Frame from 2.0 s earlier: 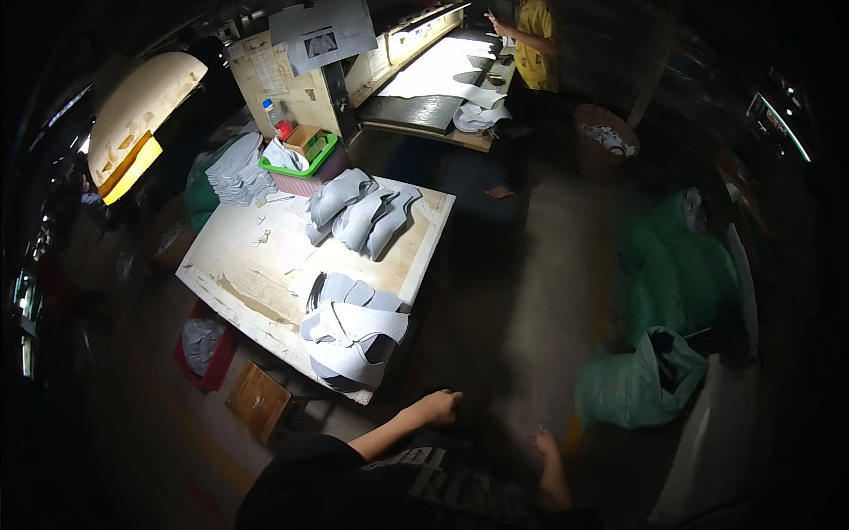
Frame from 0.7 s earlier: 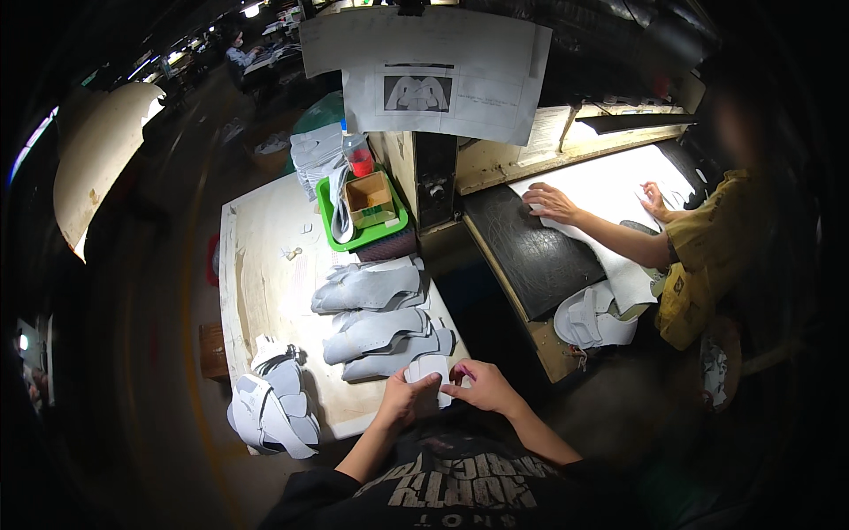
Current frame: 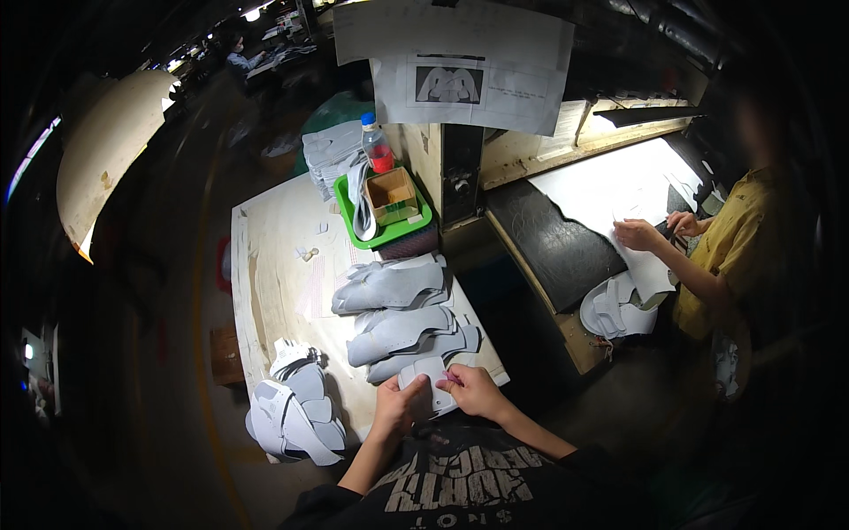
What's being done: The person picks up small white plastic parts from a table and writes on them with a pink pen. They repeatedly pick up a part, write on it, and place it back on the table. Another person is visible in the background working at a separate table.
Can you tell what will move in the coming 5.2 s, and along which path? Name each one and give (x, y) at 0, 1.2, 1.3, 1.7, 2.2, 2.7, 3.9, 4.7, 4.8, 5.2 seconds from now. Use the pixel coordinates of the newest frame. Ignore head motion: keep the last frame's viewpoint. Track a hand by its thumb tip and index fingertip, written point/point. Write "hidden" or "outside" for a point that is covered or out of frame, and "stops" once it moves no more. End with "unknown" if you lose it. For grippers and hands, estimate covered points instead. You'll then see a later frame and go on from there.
small stack of white punched tags: (424, 383) (406, 405) (406, 405) (405, 402) (402, 400) (348, 315) (332, 57) (333, 123) (402, 174) (432, 221)
pink striped pen: (452, 379) hidden hidden (453, 265) (484, 23) outside outside (529, 77) (518, 107) (518, 150)
pink pen cap: hidden hidden hidden hidden hidden hidden hidden (471, 95) (458, 140) (422, 105)
clipped printed paper sheets: (455, 66) (455, 66) (455, 66) (455, 66) (455, 66) (455, 66) (450, 63) (441, 47) stops
left hand: (422, 377)/(423, 372) (404, 399)/(409, 399) (404, 399)/(409, 400) (403, 398)/(405, 404) (400, 398)/(403, 404) (345, 316)/(356, 301) (365, 43)/(357, 42) (348, 109)/(358, 98) (420, 170)/(425, 152) (418, 228)/(428, 179)
right hand: (438, 382)/(450, 383) (414, 400)/(425, 413) (412, 402)/(424, 416) (439, 270)/(443, 274) (468, 19)/(476, 6) outside outside (546, 18)/(500, 26) (557, 53)/(509, 63) (548, 106)/(517, 123)

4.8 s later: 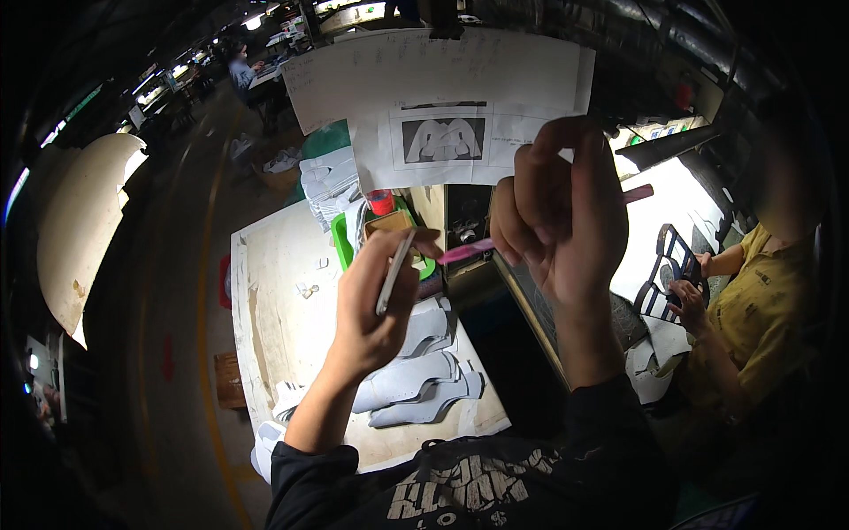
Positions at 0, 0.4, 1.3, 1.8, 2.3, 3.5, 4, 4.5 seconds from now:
small stack of white punched tags: (394, 272) (430, 318) (324, 129) (330, 131) (328, 136) (317, 153) (361, 393) (376, 448)
pink striped pen: (544, 228) (535, 282) (494, 131) (471, 130) (476, 140) (520, 154) (434, 452) (413, 499)
pink pen cap: (460, 253) (416, 191) (350, 106) (361, 104) (358, 109) (343, 123) (370, 377) (380, 436)
clipped printed paper sheets: (442, 110) (442, 110) (435, 106) (425, 100) (428, 106) (434, 118) (456, 154) (456, 154)
left hand: (415, 267)/(422, 242) (415, 319)/(426, 273) (353, 119)/(364, 119) (369, 118)/(366, 110) (368, 127)/(370, 119) (349, 149)/(352, 136) (372, 387)/(364, 356) (346, 411)/(377, 419)
right hand: (607, 142)/(538, 158) (583, 220)/(538, 239) (449, 46)/(432, 61) (440, 53)/(422, 74) (436, 53)/(419, 76) (487, 73)/(452, 91) (398, 439)/(396, 427) (393, 477)/(390, 478)

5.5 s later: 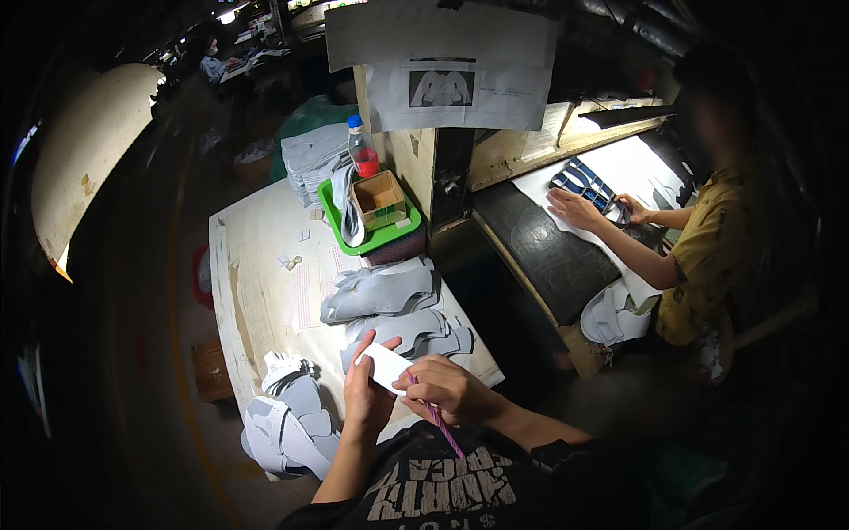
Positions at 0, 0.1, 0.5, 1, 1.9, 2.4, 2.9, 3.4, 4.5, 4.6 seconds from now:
small stack of white punched tags: (386, 368) (389, 373) (393, 384) (401, 414) (415, 401) (412, 381) (399, 381) (396, 342) (360, 168) (362, 153)
pink striped pen: (438, 417) (437, 413) (423, 405) (442, 413) (459, 417) (461, 395) (451, 398) (445, 342) (517, 65) (496, 48)
left hand: (361, 352)/(378, 332) (370, 352)/(379, 333) (378, 368)/(386, 356) (395, 387)/(411, 372) (407, 388)/(414, 365) (403, 370)/(409, 348) (386, 368)/(396, 347) (382, 327)/(392, 309) (335, 160)/(342, 145) (338, 139)/(344, 125)
right hand: (410, 402)/(411, 389) (404, 400)/(410, 381) (399, 394)/(413, 372) (409, 387)/(405, 377) (418, 377)/(418, 384) (423, 352)/(420, 364) (410, 347)/(405, 360) (411, 289)/(405, 310) (486, 75)/(474, 68) (482, 51)/(475, 41)

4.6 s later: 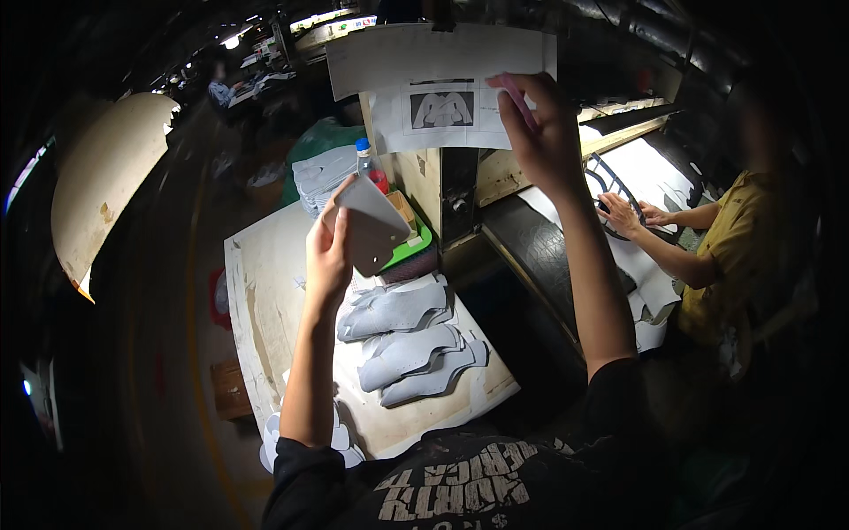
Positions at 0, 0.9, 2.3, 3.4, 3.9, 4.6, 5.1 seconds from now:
small stack of white punched tags: (373, 225) (399, 102) (385, 124) (427, 459) (423, 458) (417, 450) (421, 449)
pink striped pen: (519, 102) outside hidden (487, 487) (484, 487) (482, 473) (483, 468)
left hand: (345, 214)/(350, 191) (376, 86)/(385, 88) (354, 111)/(360, 103) (418, 449)/(427, 422) (413, 451)/(423, 423) (406, 443)/(415, 415) (408, 439)/(415, 414)
right hand: (503, 106)/(494, 93) (450, 10)/(454, 17) (479, 18)/(477, 10) (426, 457)/(442, 452) (433, 452)/(442, 450) (431, 433)/(436, 438) (440, 418)/(441, 428)

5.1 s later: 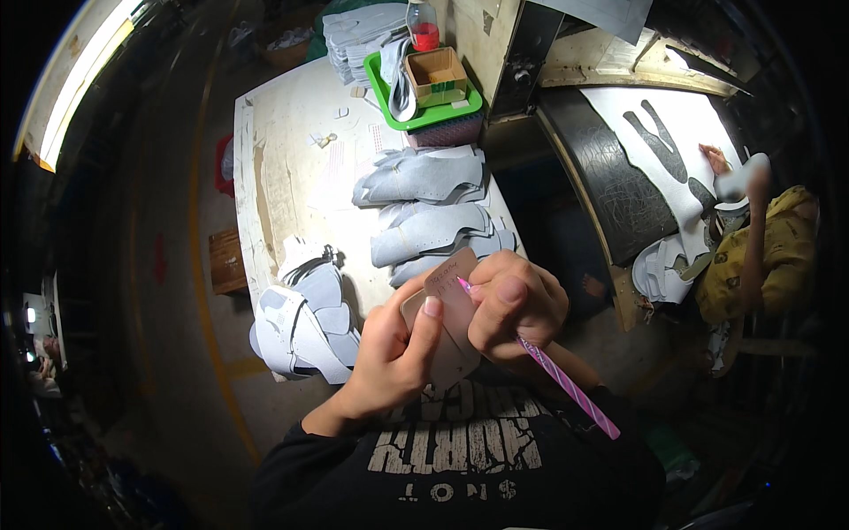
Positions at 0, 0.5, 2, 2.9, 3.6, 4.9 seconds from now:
small stack of white punched tags: (448, 318) (448, 311) (447, 318) (423, 297) (423, 309) (421, 320)
pink striped pen: (537, 355) (541, 351) (544, 363) (523, 359) (520, 365) (529, 388)
left hand: (437, 301)/(447, 268) (436, 292)/(445, 262) (432, 304)/(443, 267) (395, 280)/(395, 249) (403, 298)/(407, 263) (401, 305)/(410, 272)
right hand: (495, 269)/(487, 288) (480, 285)/(482, 299) (503, 282)/(491, 303) (470, 332)/(463, 294) (469, 304)/(465, 314) (501, 336)/(469, 333)

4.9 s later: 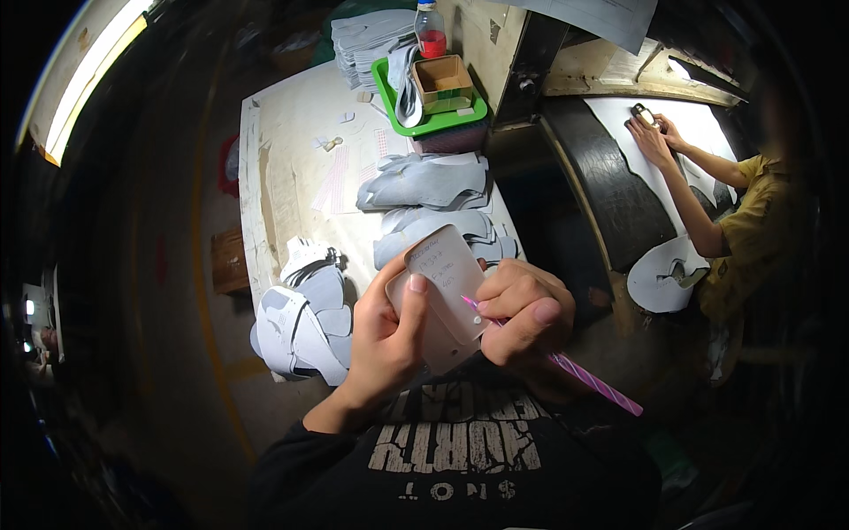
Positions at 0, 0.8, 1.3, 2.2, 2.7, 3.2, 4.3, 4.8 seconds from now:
small stack of white punched tags: (440, 297) (430, 317) (447, 287) (443, 291) (456, 261) (456, 246) (439, 231) (452, 246)
pink striped pen: (552, 355) (523, 385) (545, 347) (551, 349) (576, 302) (586, 278) (557, 283) (556, 286)
left hand: (422, 280)/(429, 251) (409, 301)/(418, 269) (426, 268)/(434, 238) (419, 277)/(428, 243) (434, 244)/(439, 215) (428, 223)/(432, 205) (418, 224)/(423, 205) (438, 237)/(432, 214)
right hand: (526, 299)/(490, 306) (487, 325)/(474, 332) (516, 282)/(492, 293) (543, 287)/(497, 297) (556, 236)/(520, 248) (568, 217)/(521, 240) (548, 248)/(492, 232) (529, 229)/(500, 247)

